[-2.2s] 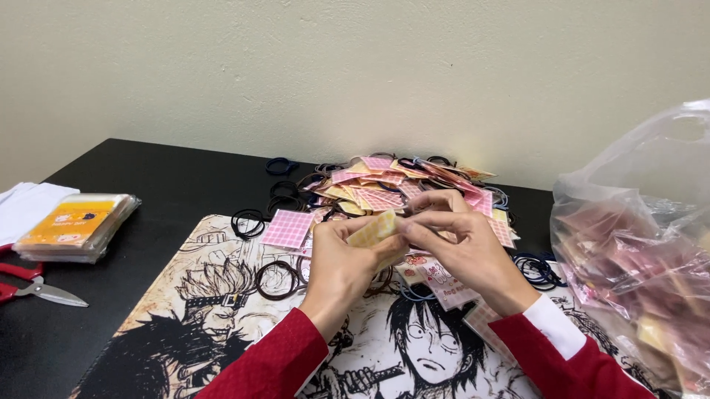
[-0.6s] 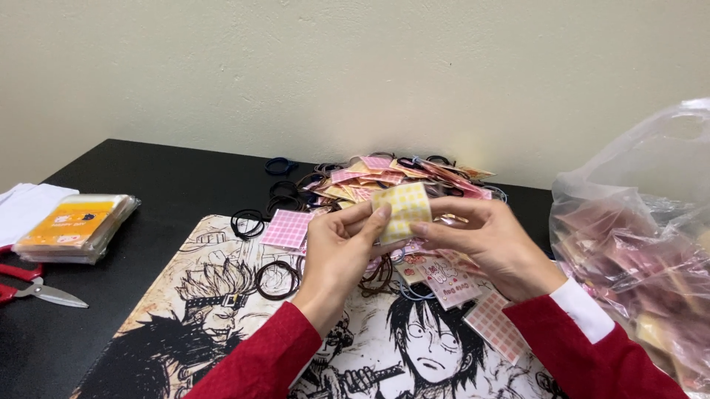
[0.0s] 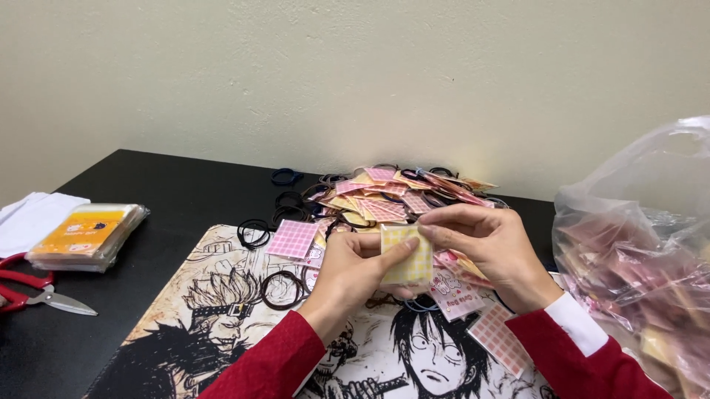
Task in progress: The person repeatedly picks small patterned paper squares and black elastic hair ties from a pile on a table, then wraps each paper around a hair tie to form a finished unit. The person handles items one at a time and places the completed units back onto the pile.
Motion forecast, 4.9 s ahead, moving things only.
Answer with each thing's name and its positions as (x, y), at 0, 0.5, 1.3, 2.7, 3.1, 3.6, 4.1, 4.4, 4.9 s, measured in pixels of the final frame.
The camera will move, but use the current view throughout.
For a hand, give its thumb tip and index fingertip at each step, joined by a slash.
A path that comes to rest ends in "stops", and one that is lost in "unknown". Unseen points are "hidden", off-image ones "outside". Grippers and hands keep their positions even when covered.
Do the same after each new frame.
yellow checkered packet: (406, 255) (408, 243) (411, 244) hidden outside hidden hidden hidden hidden
pink checkered packet: (456, 295) (456, 295) (456, 295) (456, 295) (451, 292) (426, 232) (411, 221) (417, 223) (381, 251)
left hand: (423, 243)/(417, 244) (426, 250)/(416, 234) (415, 229)/(411, 230) (421, 307)/(421, 290) (425, 295)/(424, 286) (434, 253)/(438, 254) (426, 250)/(434, 234) (426, 252)/(438, 244) (396, 225)/(401, 212)
right hand: (424, 237)/(422, 216) (434, 220)/(428, 218) (434, 226)/(436, 213) (633, 202)/(646, 184) (459, 328)/(434, 279) (443, 225)/(440, 192) (427, 237)/(423, 216) (425, 239)/(424, 219) (416, 240)/(406, 218)

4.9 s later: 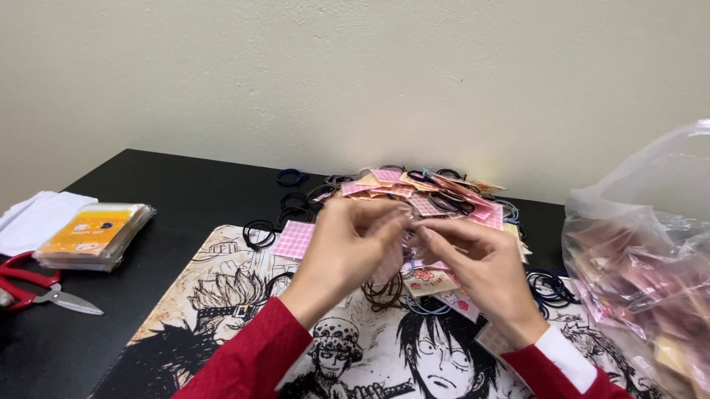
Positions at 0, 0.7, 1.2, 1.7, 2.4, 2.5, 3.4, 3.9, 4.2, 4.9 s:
pink checkered packet: (390, 253) (362, 229) (361, 234) (377, 254) (396, 269) (399, 269) (397, 261) (427, 231) (428, 238) (444, 239)
pink hair tie: hidden hidden hidden (458, 260) (427, 264) (436, 257) (444, 249) (469, 229) hidden hidden
brown hair tie: (384, 290) (387, 288) (450, 285) (458, 300) stops
left hand: (406, 227)/(411, 214) (379, 217)/(372, 184) (378, 229)/(369, 196) (395, 256)/(387, 222) (398, 260)/(402, 230) (412, 268)/(409, 231) (414, 258)/(415, 226) (430, 241)/(417, 207) (429, 235)/(424, 219) (427, 234)/(424, 218)
right hand: (426, 242)/(416, 220) (430, 275)/(411, 267) (469, 219)/(461, 240) (472, 250)/(465, 242) (419, 260)/(411, 250) (422, 252)/(418, 241) (445, 285)/(413, 253) (448, 224)/(435, 229) (434, 237)/(411, 240) (438, 241)/(415, 235)

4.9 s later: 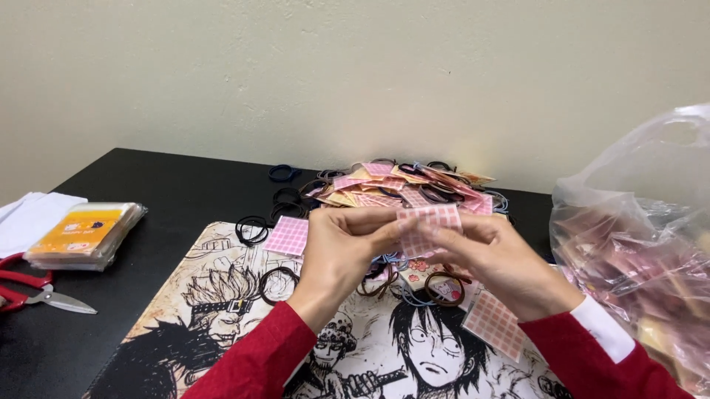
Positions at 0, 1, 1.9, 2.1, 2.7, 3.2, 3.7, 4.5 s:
pink checkered packet: (429, 231) (416, 243) (415, 233) (416, 233) (419, 229) (421, 227) (415, 223) (480, 239)
left hand: (412, 226)/(410, 210) (414, 228)/(420, 225) (418, 240)/(415, 197) (420, 242)/(416, 200) (421, 240)/(419, 209) (422, 238)/(418, 207) (404, 214)/(412, 211) (426, 243)/(422, 224)
right hand: (423, 232)/(402, 227) (440, 218)/(431, 206) (454, 207)/(446, 210) (452, 212)/(442, 211) (448, 214)/(440, 209) (449, 214)/(446, 208) (463, 208)/(472, 197) (495, 220)/(486, 217)

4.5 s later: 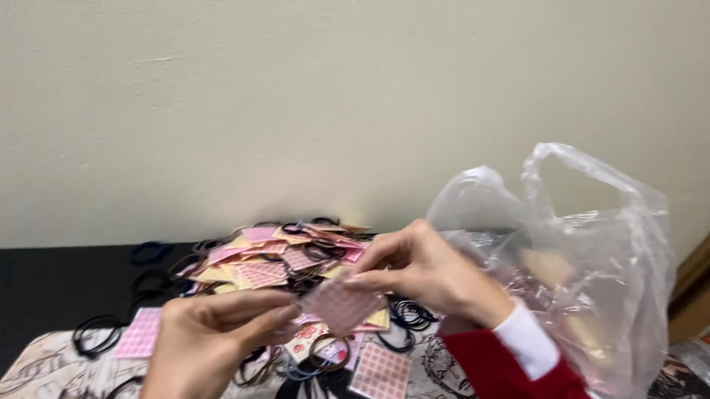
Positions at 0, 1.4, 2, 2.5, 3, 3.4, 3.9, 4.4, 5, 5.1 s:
pink checkered packet: hidden (359, 285) (269, 301) (266, 313) (285, 308) (301, 320) (290, 316) (287, 318) (260, 333) (260, 332)
brown hair tie: (330, 352) (330, 352) (330, 352) (330, 352) (330, 352) (330, 352) (330, 352) (330, 352) (329, 335) (329, 341)
left hand: (294, 317)/(292, 295) outside/(397, 386) (261, 305)/(280, 293) (275, 334)/(251, 295) (284, 335)/(283, 303) (285, 342)/(288, 309) (270, 333)/(274, 300) (284, 332)/(288, 312) (286, 336)/(279, 310) (285, 335)/(278, 309)
right hand: (353, 282)/(347, 280) (364, 280)/(360, 281) (288, 318)/(272, 290) (299, 312)/(300, 292) (293, 324)/(290, 302) (314, 310)/(310, 290) (314, 303)/(312, 291) (305, 320)/(297, 309) (335, 322)/(340, 329) (333, 330)/(336, 328)

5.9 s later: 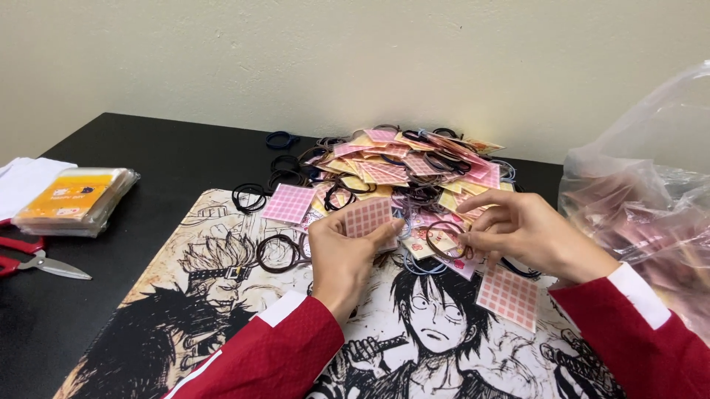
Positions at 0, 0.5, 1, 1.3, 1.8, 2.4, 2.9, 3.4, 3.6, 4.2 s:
pink checkered packet: (368, 219) (373, 220) (400, 233) (400, 232) (401, 234) (396, 234) (400, 234) (394, 231) (398, 233) (417, 216)
brown hair tie: (447, 241) (430, 218) (443, 219) (448, 223) (445, 221) (438, 223) (436, 220) (437, 222) (433, 221) hidden
left hand: (397, 225)/(376, 199) (404, 227)/(384, 194) (430, 243)/(409, 201) (429, 244)/(407, 201) (440, 244)/(411, 201) (433, 247)/(404, 197) (435, 247)/(402, 195) (435, 246)/(399, 193) (438, 252)/(407, 196) (436, 217)/(427, 197)
right hand: (464, 241)/(455, 216) (427, 226)/(423, 202) (427, 226)/(432, 209) (428, 224)/(431, 208) (430, 221)/(428, 213) (422, 230)/(418, 219) (427, 229)/(422, 213) (425, 227)/(421, 213) (427, 230)/(418, 218) (437, 206)/(429, 204)

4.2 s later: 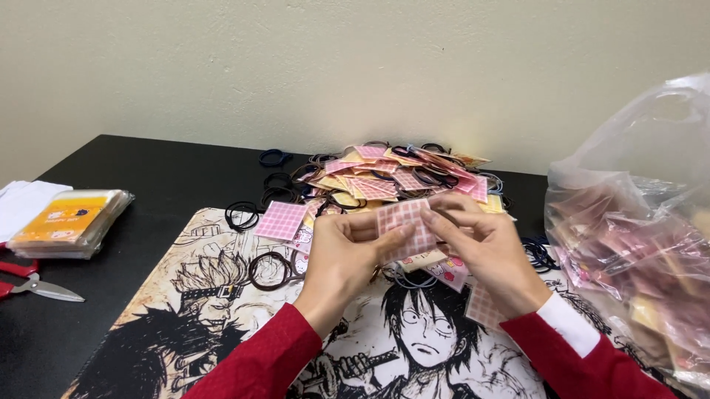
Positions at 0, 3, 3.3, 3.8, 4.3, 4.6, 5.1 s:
pink checkered packet: (405, 229) (416, 236) (411, 233) (424, 246) (433, 257) (433, 259) (424, 248)
left hand: (422, 231)/(414, 212) (419, 261)/(413, 222) (426, 260)/(420, 232) (426, 260)/(430, 243) (433, 264)/(441, 259) (434, 267)/(443, 260) (426, 257)/(435, 246)

